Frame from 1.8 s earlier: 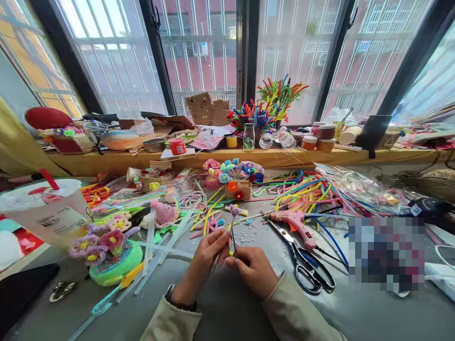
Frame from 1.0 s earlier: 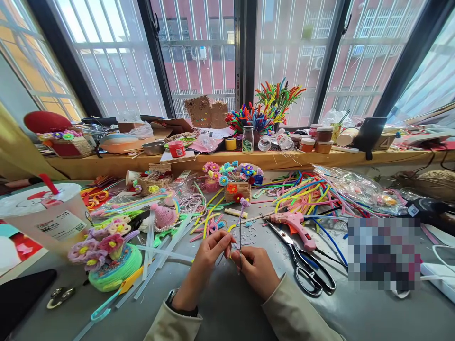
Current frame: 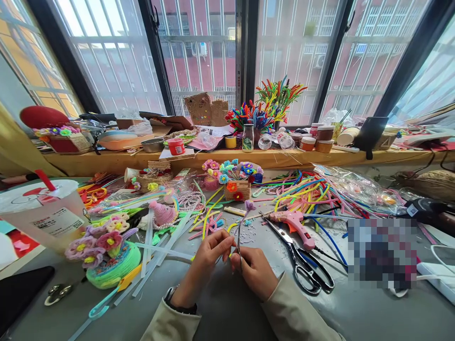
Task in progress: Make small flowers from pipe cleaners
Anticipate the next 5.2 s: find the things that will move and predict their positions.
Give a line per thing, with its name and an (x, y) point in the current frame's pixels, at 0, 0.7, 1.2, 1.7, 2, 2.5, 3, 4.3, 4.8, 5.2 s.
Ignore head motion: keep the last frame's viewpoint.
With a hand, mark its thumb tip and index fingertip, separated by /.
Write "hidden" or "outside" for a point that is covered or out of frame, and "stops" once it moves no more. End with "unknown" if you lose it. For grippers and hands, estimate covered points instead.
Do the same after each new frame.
left hand: (234, 239)/(233, 248) (235, 237)/(232, 250) (234, 237)/(231, 248) (234, 235)/(234, 245) (240, 235)/(238, 241) (247, 228)/(245, 240) (247, 234)/(246, 248) (249, 238)/(245, 254) (248, 234)/(244, 240) (248, 236)/(245, 245)
right hand: (232, 255)/(231, 273) (232, 254)/(237, 275) (229, 255)/(239, 271) (230, 250)/(239, 270) (235, 249)/(250, 265) (241, 245)/(251, 266) (244, 252)/(252, 271) (244, 258)/(259, 273) (243, 258)/(258, 271) (243, 261)/(258, 275)

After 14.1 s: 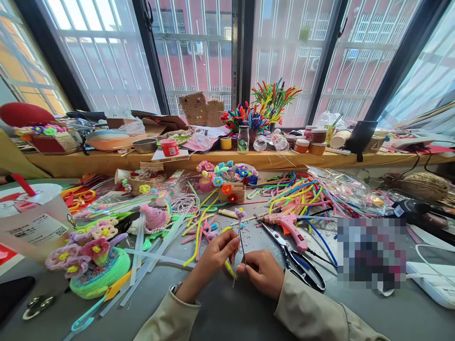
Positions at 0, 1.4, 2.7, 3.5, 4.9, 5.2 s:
right hand: (234, 266)/(250, 278) (237, 257)/(252, 273) (239, 253)/(248, 273) (240, 261)/(246, 274) (238, 263)/(251, 274) (238, 259)/(249, 273)

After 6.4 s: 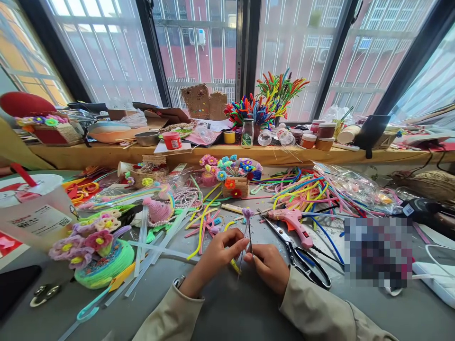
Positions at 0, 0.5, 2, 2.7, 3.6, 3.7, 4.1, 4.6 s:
right hand: (245, 255)/(251, 269) (243, 253)/(251, 270) (241, 259)/(254, 273) (241, 256)/(251, 270) (241, 262)/(251, 274) (241, 260)/(254, 274) (240, 266)/(250, 276) (239, 260)/(257, 273)

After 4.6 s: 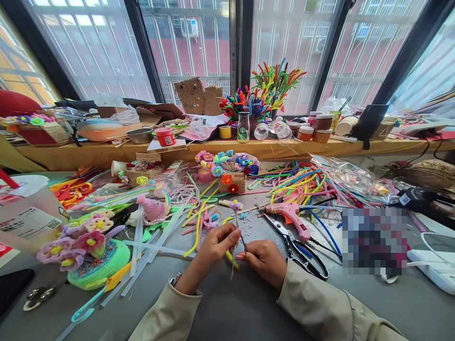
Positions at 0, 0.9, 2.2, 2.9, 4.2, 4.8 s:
purple pipe cleaner flower on a dark stem: (237, 221) (239, 221) (242, 220) (241, 222) (245, 223) (246, 223)
right hand: (236, 254)/(255, 266) (237, 251)/(254, 265) (242, 245)/(251, 263) (239, 249)/(250, 264) (239, 252)/(248, 265) (240, 248)/(247, 260)

